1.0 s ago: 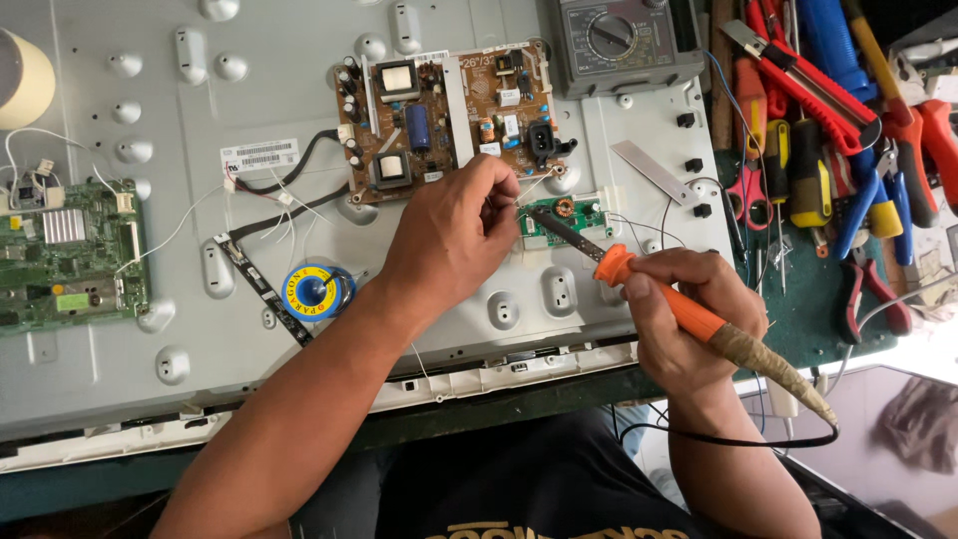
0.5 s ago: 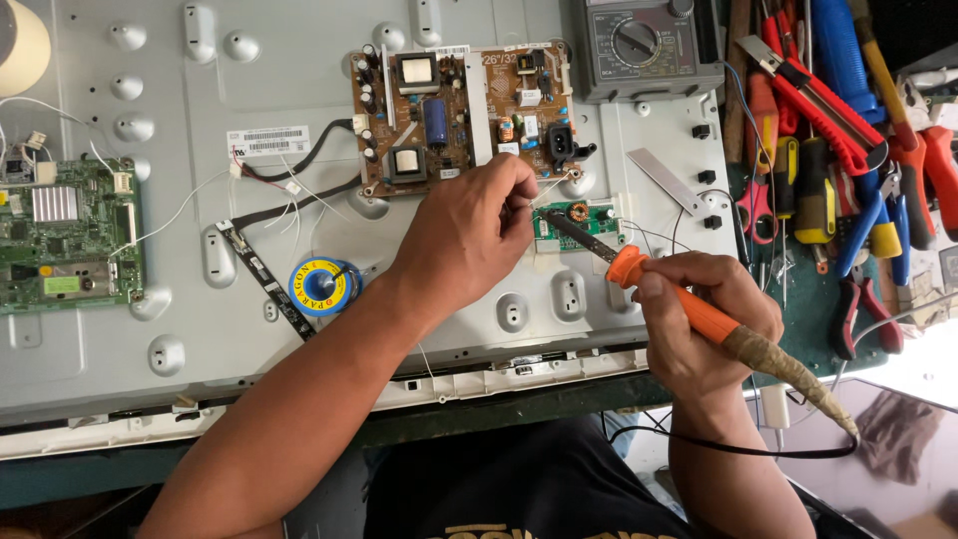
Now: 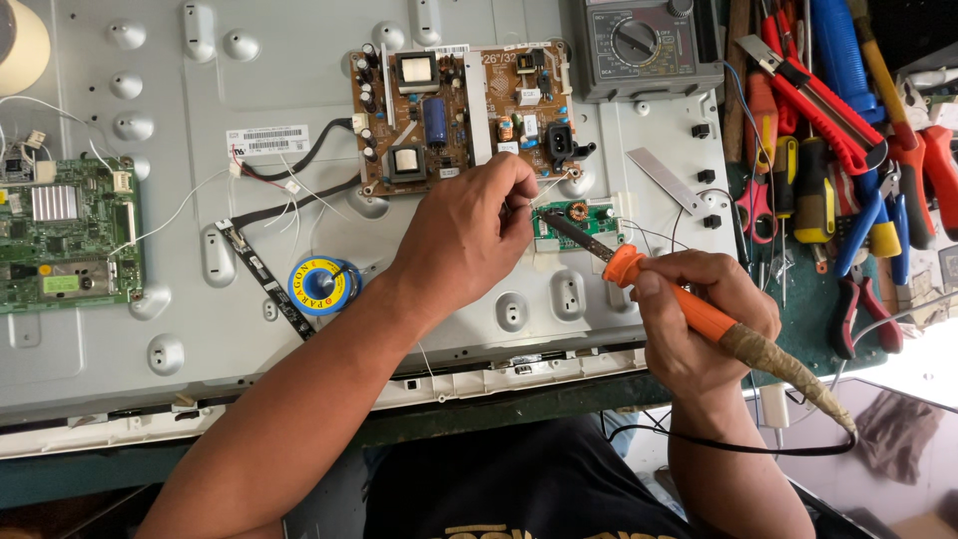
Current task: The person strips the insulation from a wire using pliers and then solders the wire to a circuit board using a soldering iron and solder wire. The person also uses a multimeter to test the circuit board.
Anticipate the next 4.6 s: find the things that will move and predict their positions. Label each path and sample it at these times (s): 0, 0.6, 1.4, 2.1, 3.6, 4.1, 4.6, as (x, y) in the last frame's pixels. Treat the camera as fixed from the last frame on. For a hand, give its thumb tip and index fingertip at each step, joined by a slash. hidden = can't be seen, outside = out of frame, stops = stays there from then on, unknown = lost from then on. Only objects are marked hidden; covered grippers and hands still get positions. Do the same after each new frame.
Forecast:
orange-handled soldering iron: (668, 296) (669, 295) (668, 295) (668, 295) hidden (922, 533) outside
thin white wire: (545, 189) (545, 188) (546, 188) (545, 187) (494, 266) (486, 251) (462, 294)
left hand: (521, 210)/(523, 197) (521, 210)/(523, 196) (520, 211)/(526, 194) (521, 211)/(526, 196) (483, 206)/(483, 212) (465, 263)/(461, 248) (406, 314)/(403, 320)

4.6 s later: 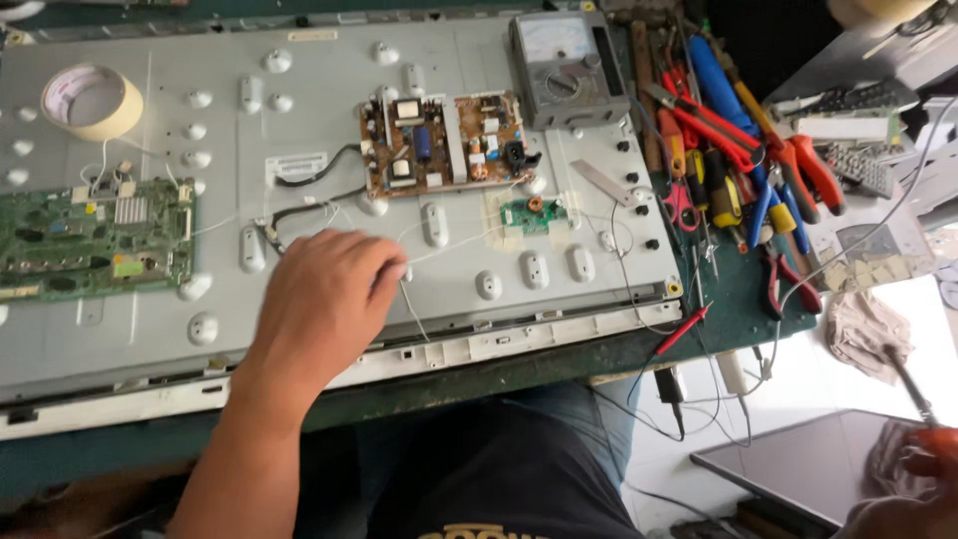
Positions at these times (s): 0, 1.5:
orange-handled soldering iron: (937, 440) (650, 24)
left hand: (399, 266)/(397, 272) (246, 274)/(253, 266)
right hand: (929, 445)/(916, 440) (684, 24)/(654, 3)

